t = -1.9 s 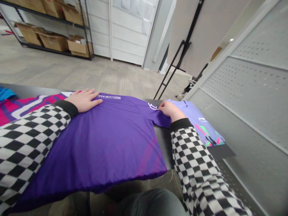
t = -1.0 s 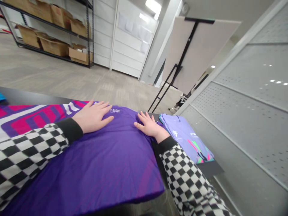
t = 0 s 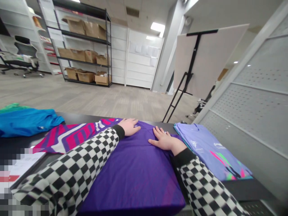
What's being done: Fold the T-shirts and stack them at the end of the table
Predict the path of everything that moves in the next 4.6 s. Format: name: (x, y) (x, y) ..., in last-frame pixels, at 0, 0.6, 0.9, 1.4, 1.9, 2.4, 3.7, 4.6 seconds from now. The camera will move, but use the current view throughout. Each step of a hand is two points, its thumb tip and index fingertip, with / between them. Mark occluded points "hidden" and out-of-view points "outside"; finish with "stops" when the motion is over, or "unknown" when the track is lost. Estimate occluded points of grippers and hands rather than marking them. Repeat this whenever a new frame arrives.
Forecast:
purple T-shirt with pink patterned sleeve: (133, 165) (134, 165) (134, 164) (134, 163) (134, 162) (133, 164) (114, 171) (114, 171)
left hand: (141, 126)/(138, 120) (144, 131)/(142, 122) (143, 131)/(142, 122) (143, 130)/(141, 122) (143, 130)/(141, 122) (139, 130)/(139, 121) (28, 170)/(5, 147) (84, 157)/(89, 144)
right hand: (147, 140)/(152, 128) (144, 136)/(147, 127) (146, 133)/(149, 126) (174, 124)/(173, 123) (168, 147)/(177, 140) (169, 146)/(176, 141) (170, 145)/(173, 144) (177, 146)/(176, 139)

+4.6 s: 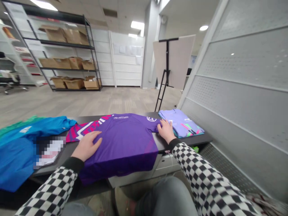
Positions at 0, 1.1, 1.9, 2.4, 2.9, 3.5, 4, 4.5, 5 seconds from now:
purple T-shirt with pink patterned sleeve: (121, 143) (121, 143) (121, 143) (121, 143) (121, 143) (124, 143) (123, 143) (125, 142) (130, 142)
left hand: (101, 138)/(101, 132) (101, 140)/(102, 135) (91, 136)/(91, 131) (96, 138)/(90, 134) (90, 134)/(87, 133) (77, 140)/(78, 140) (79, 131)/(74, 129) (99, 123)/(96, 112) (105, 121)/(106, 122)
right hand: (160, 124)/(159, 121) (171, 119)/(173, 117) (143, 125)/(146, 119) (144, 125)/(147, 119) (150, 124)/(153, 119) (148, 124)/(152, 119) stops

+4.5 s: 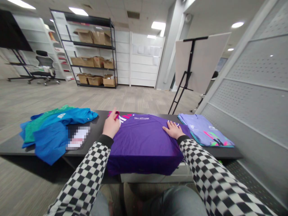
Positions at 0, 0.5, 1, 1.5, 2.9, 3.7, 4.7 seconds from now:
purple T-shirt with pink patterned sleeve: (142, 141) (144, 141) (144, 143) (145, 142) (147, 142) (146, 143) (148, 141)
left hand: (118, 119)/(117, 108) (123, 117)/(123, 118) (124, 117)/(124, 118) (123, 118)/(125, 118) (128, 117)/(127, 118) (136, 125)/(137, 119) (137, 125)/(135, 118)
right hand: (163, 126)/(167, 122) (163, 126)/(167, 121) (163, 126)/(167, 121) (160, 122)/(160, 120) (154, 127)/(153, 128) (155, 130)/(154, 127) (112, 170)/(111, 169)

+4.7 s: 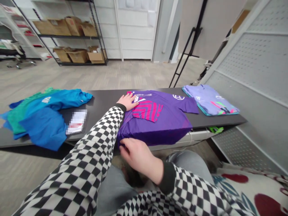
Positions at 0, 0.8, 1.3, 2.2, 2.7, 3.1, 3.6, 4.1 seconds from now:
right hand: (121, 148)/(120, 147) (120, 132)/(121, 131) (126, 129)/(126, 124) (130, 138)/(131, 140) (133, 148)/(133, 142) (136, 150)/(135, 150) (138, 155)/(139, 160) (132, 137)/(133, 139)

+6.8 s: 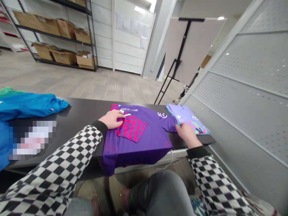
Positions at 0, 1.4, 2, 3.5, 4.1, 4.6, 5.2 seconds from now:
purple T-shirt with pink patterned sleeve: (137, 135) (131, 138) (134, 136) (131, 135) stops
left hand: (123, 121)/(126, 118) (118, 115)/(123, 116) (117, 120)/(116, 120) (110, 119)/(107, 119) (124, 120)/(124, 113) stops
right hand: (177, 125)/(178, 127) (127, 124)/(122, 119) (146, 113)/(139, 110) (143, 108)/(141, 109) (144, 106)/(141, 106) (142, 108)/(141, 105) (144, 106)/(143, 108)

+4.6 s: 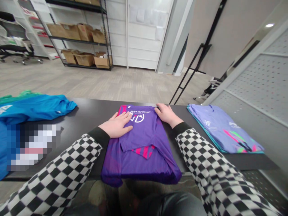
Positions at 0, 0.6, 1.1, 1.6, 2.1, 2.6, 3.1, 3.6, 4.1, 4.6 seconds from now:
purple T-shirt with pink patterned sleeve: (140, 144) (139, 143) (139, 144) (141, 143) (140, 144) (139, 142) (141, 147) (140, 155) (143, 168) (142, 166)
left hand: (133, 126)/(133, 115) (133, 127)/(132, 115) (131, 123)/(131, 114) (128, 125)/(130, 115) (129, 117)/(123, 106) (128, 114)/(122, 105) (135, 122)/(139, 114) (154, 147)/(160, 140) (155, 144)/(160, 137) (152, 142)/(159, 135)
right hand: (155, 109)/(154, 106) (158, 107)/(156, 109) (157, 105)/(155, 108) (154, 102)/(155, 107) (157, 106)/(156, 103) (164, 102)/(167, 100) (204, 193)/(201, 188) (169, 186)/(173, 186) outside outside

